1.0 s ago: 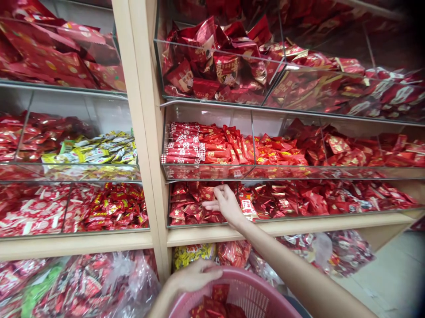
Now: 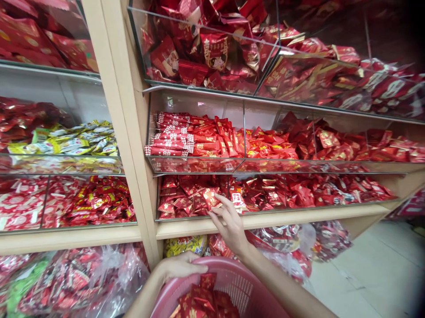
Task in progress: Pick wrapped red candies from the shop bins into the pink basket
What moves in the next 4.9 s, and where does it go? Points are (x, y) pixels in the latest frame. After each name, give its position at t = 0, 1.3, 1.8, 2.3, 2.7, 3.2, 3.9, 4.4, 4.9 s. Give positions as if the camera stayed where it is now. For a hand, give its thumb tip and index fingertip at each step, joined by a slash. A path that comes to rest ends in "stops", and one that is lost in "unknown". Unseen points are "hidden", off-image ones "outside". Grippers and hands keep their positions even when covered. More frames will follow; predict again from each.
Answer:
pink plastic basket: (218, 302) outside outside outside outside outside outside outside outside
red and gold candy packet: hidden hidden hidden hidden hidden (201, 191) (207, 223) (226, 290) (218, 292)
right hand: (214, 216)/(209, 211) outside (227, 264)/(221, 266) (203, 209)/(198, 194) (201, 209)/(195, 191) (197, 200)/(202, 193) (210, 206)/(201, 215) (226, 293)/(226, 283) (219, 305)/(218, 283)

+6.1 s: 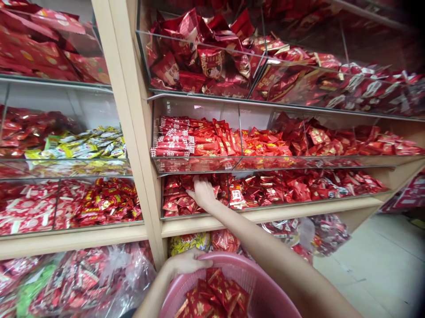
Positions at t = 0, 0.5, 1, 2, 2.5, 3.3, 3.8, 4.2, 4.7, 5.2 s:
pink plastic basket: (227, 299) (228, 294) (227, 289) (236, 308) (229, 290) (225, 287) (224, 285) (226, 276) (225, 269) (223, 269)
red and gold candy packet: hidden hidden (207, 202) (213, 217) (221, 286) (217, 281) (215, 280) hidden hidden hidden
right hand: (188, 191)/(194, 180) (190, 192)/(194, 184) (203, 203)/(209, 199) (221, 221)/(220, 211) outside/(224, 291) (226, 302)/(218, 275) (225, 293)/(222, 282) (227, 191)/(221, 179) (206, 148)/(205, 144) (222, 137)/(222, 137)

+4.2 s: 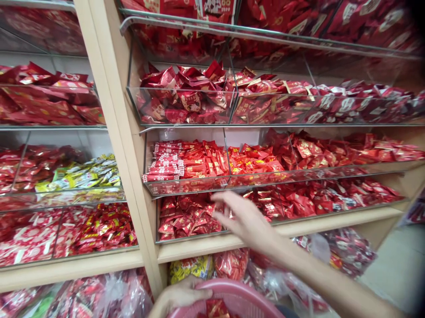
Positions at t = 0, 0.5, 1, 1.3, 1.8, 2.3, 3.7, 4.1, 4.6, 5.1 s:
pink plastic basket: (224, 309) (223, 301) (222, 301) (223, 300) (224, 304) (222, 306) (224, 317) stops
slim red candy stick: hidden (199, 166) (198, 161) (201, 170) (198, 180) (195, 185) (205, 227) (212, 231) (204, 202) (199, 164)
left hand: (212, 293)/(214, 300) (211, 294)/(211, 298) (211, 295)/(210, 302) (211, 294)/(210, 301) (210, 294)/(210, 301) (211, 293)/(210, 302) (195, 230)/(194, 227) (203, 236)/(201, 230) (191, 204)/(191, 201) (198, 159)/(193, 157)
right hand: (215, 214)/(210, 202) (195, 171)/(195, 167) (206, 162)/(207, 161) (214, 166)/(215, 173) (209, 175)/(211, 182) (207, 178)/(209, 185) (216, 226)/(209, 225) (229, 231)/(214, 227) (243, 236)/(227, 230) (267, 219)/(243, 260)

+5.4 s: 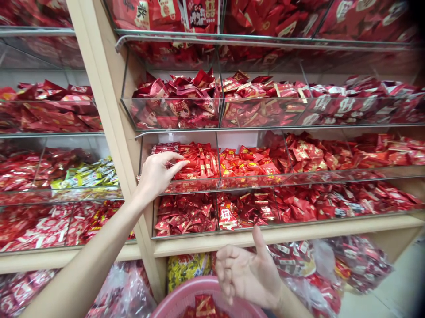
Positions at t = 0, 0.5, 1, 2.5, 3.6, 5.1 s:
left hand: (187, 162)/(185, 160) (186, 170)/(184, 166) (186, 169)/(182, 167) (186, 170)/(181, 172) (144, 184)/(146, 180) (199, 258)/(212, 235)
right hand: (252, 226)/(220, 258) (255, 233)/(223, 260) (260, 239)/(228, 263) (256, 253)/(232, 272) (265, 267)/(238, 258) (299, 272)/(247, 255)

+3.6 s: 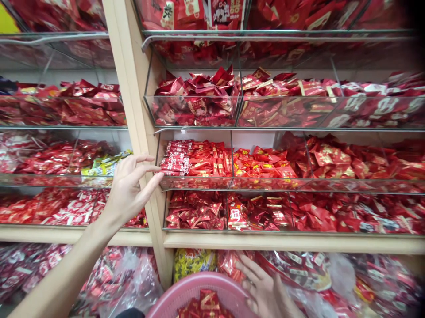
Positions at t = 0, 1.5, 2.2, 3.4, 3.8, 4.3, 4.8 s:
left hand: (160, 176)/(162, 173) (207, 252)/(221, 231) outside/(275, 303) (143, 274)/(147, 262) (164, 259)/(174, 253) (180, 248)/(191, 257) (186, 252)/(196, 260)
right hand: (274, 271)/(245, 258) (312, 280)/(255, 256) (274, 288)/(226, 271) (238, 253)/(230, 243) (216, 213)/(211, 214) (206, 204)/(208, 206) (208, 198)/(208, 202)

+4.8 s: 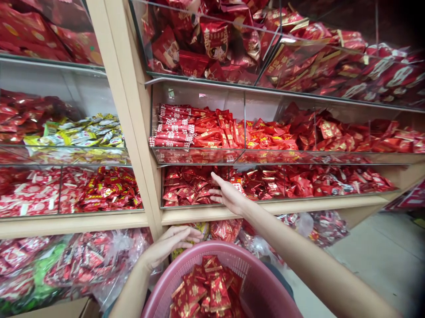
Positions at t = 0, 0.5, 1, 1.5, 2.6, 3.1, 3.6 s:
red and gold candy packet: hidden (218, 185) (221, 221) (221, 234) (232, 245) (220, 260) hidden
left hand: (191, 229)/(201, 235) (187, 226)/(199, 230) (175, 209)/(202, 219) (171, 218)/(206, 228) outside/(220, 290) (150, 304)/(176, 285) (170, 236)/(202, 243)
right hand: (211, 173)/(208, 178) (220, 174)/(214, 175) (272, 212)/(234, 227) (269, 223)/(235, 242) (263, 224)/(236, 238) (249, 230)/(225, 245) (251, 238)/(230, 246)

